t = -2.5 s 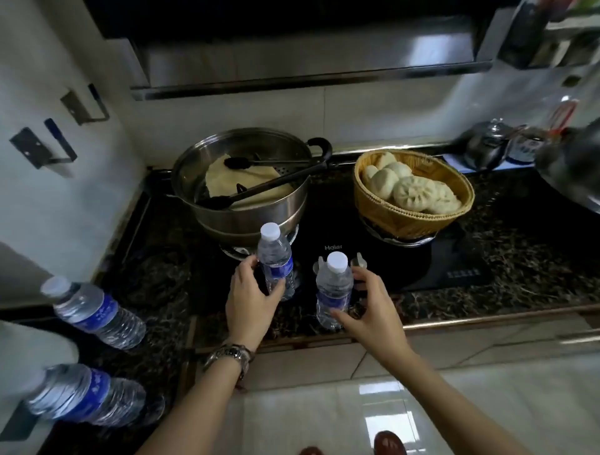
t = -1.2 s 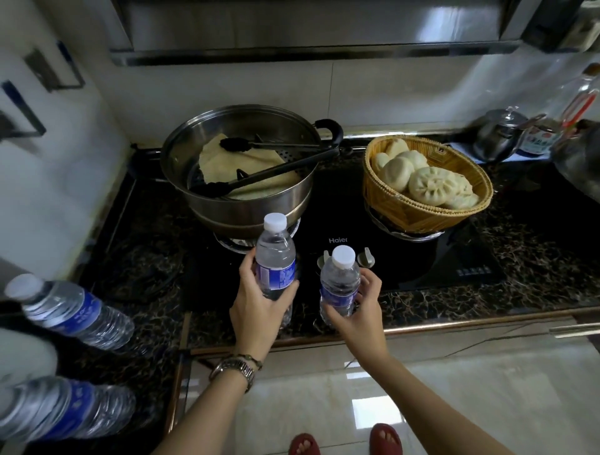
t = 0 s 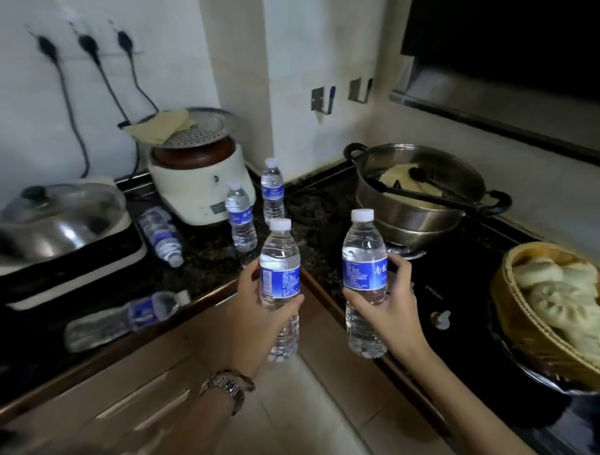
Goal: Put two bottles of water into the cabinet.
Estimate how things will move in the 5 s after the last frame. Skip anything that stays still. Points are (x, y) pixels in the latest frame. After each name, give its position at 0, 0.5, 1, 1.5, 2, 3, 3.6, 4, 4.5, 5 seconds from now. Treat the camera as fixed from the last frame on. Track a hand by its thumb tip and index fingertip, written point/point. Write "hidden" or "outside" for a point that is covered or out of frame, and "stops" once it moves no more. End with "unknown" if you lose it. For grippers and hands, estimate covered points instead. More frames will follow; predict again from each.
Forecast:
clear water bottle with blue label: (280, 289) outside hidden outside outside outside outside outside outside outside
clear water bottle with blue label: (365, 283) (145, 399) outside outside outside outside outside outside (67, 454) (66, 453)
left hand: (305, 302)/(270, 262) outside outside outside outside outside outside outside outside outside
right hand: (345, 294)/(378, 258) (123, 433)/(148, 356) outside outside outside outside outside outside/(64, 451) outside/(71, 441) outside/(70, 440)

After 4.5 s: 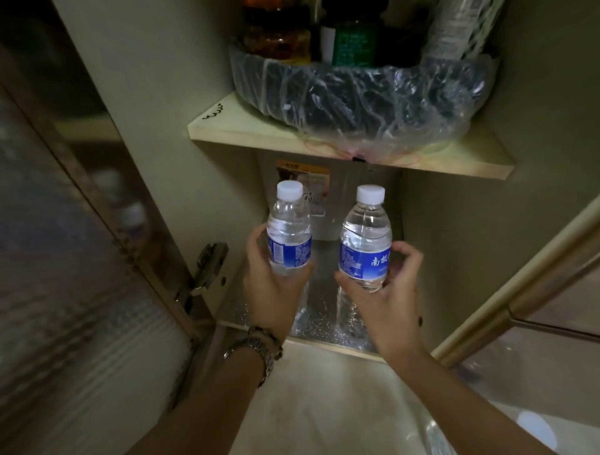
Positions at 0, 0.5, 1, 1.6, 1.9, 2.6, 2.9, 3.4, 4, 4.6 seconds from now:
clear water bottle with blue label: (290, 253) (288, 253) (286, 253) (285, 241) (285, 241) (279, 231) (272, 217) (258, 207) stops
clear water bottle with blue label: (363, 265) (355, 263) (358, 278) (362, 276) (363, 276) (358, 269) (356, 266) (356, 263) (351, 264) (316, 237)
left hand: (315, 263)/(276, 223) (313, 264)/(274, 223) (303, 293)/(277, 263) (297, 278)/(273, 249) (292, 292)/(277, 265) (303, 293)/(296, 264) (301, 275)/(291, 246) (285, 266)/(273, 237) (292, 321)/(287, 309) (293, 326)/(288, 315)
right hand: (338, 279)/(383, 246) (330, 278)/(376, 245) (331, 291)/(380, 257) (335, 293)/(384, 257) (340, 309)/(379, 273) (341, 313)/(371, 279) (340, 310)/(370, 276) (341, 309)/(369, 275) (339, 307)/(366, 273) (310, 279)/(333, 245)

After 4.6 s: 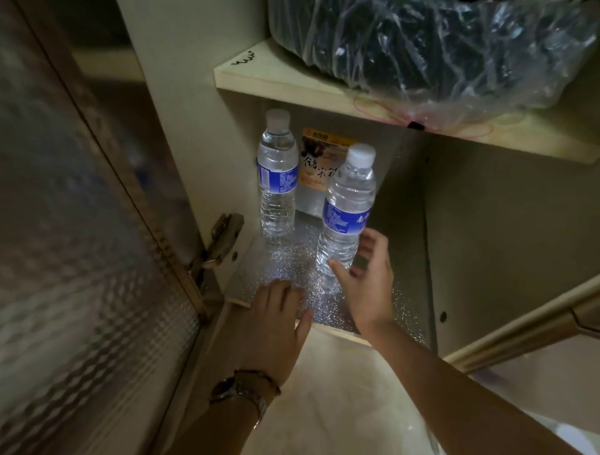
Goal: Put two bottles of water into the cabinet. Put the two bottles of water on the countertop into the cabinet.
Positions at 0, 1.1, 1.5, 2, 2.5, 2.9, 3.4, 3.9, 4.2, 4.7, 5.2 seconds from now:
clear water bottle with blue label: (345, 216) (315, 186) (318, 188) (318, 188) (318, 188) (318, 188) hidden hidden hidden hidden hidden
left hand: (307, 309)/(301, 297) (307, 310)/(300, 293) (307, 304)/(302, 297) (311, 313)/(307, 288) (332, 301)/(309, 248) unknown
right hand: (328, 261)/(357, 227) (304, 232)/(328, 201) (329, 253)/(337, 228) (365, 312)/(359, 279) (489, 321)/(459, 256) unknown

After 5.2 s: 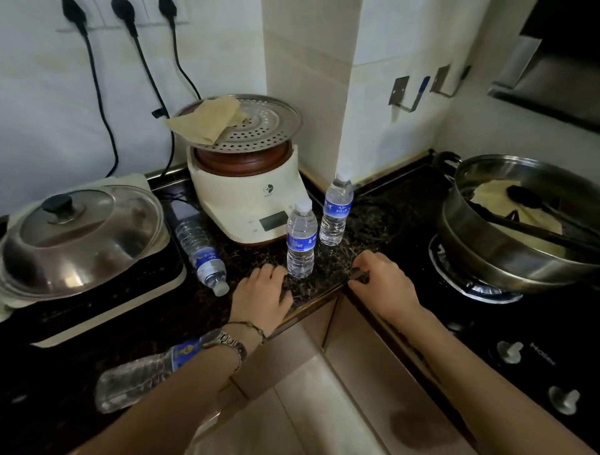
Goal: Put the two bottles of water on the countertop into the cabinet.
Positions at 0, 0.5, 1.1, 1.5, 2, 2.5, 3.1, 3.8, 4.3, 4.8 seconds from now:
clear water bottle with blue label: (301, 241) (300, 244) (294, 246) (293, 236) (290, 234) (287, 233) (253, 259) (147, 404) outside outside
clear water bottle with blue label: (336, 209) (336, 209) (336, 209) (336, 207) (336, 209) (341, 210) (330, 233) (229, 328) outside outside
left hand: (290, 286)/(286, 267) (317, 254)/(291, 227) (317, 247)/(284, 229) (315, 234)/(282, 214) (313, 232)/(280, 210) (311, 232)/(276, 208) (279, 265)/(228, 235) (184, 421)/(72, 424) outside outside
right hand: (350, 279)/(355, 263) (346, 242)/(355, 220) (336, 229)/(355, 202) (330, 226)/(352, 198) (322, 220)/(341, 201) (327, 221)/(347, 201) (310, 247)/(335, 214) (208, 361)/(230, 294) outside outside

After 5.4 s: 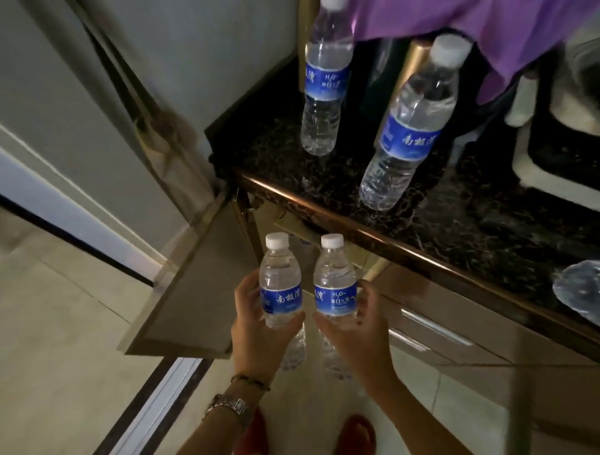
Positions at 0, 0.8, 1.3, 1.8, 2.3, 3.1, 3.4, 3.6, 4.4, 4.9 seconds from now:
clear water bottle with blue label: (281, 302) (291, 299) (295, 290) (301, 284) (302, 273) (309, 269) (310, 267) (311, 265) (320, 251) (320, 249)
clear water bottle with blue label: (336, 303) (313, 308) (316, 302) (319, 293) (323, 280) (325, 276) (327, 275) (327, 274) (332, 268) (332, 268)
left hand: (306, 318)/(265, 273) (301, 303)/(281, 281) (304, 290)/(286, 270) (311, 283)/(294, 265) (311, 274)/(297, 257) (318, 274)/(306, 255) (314, 278)/(304, 264) (314, 277)/(305, 264) (321, 262)/(313, 252) (322, 261)/(313, 250)
right hand: (314, 320)/(346, 282) (303, 310)/(321, 291) (308, 298)/(325, 283) (312, 287)/(330, 274) (317, 275)/(335, 267) (319, 275)/(339, 265) (321, 282)/(336, 273) (321, 281)/(336, 273) (325, 275)/(338, 269) (326, 276)/(339, 268)

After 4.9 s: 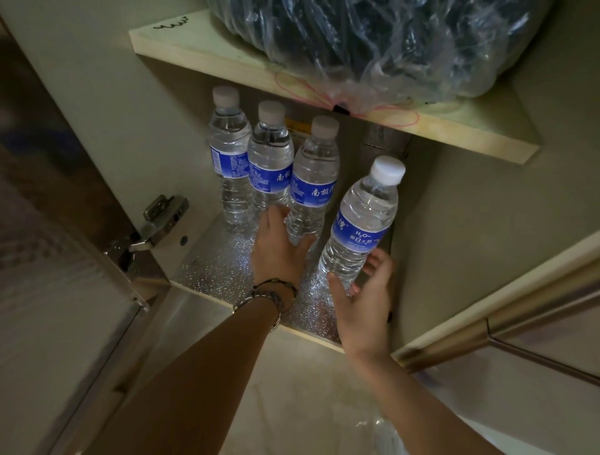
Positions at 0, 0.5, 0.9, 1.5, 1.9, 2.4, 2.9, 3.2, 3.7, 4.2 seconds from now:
clear water bottle with blue label: (359, 230) (359, 219) (354, 203) (354, 199) (359, 201) (359, 201) (359, 201) (359, 201) hidden hidden
left hand: (314, 236)/(290, 210) (287, 290)/(282, 285) (286, 293)/(281, 291) (285, 294)/(280, 293) (282, 299)/(281, 281) (242, 324)/(236, 290) unknown
right hand: (330, 273)/(363, 245) (331, 261)/(364, 234) (328, 248)/(361, 221) (329, 247)/(361, 218) (328, 294)/(339, 263) (305, 314)/(308, 279) unknown

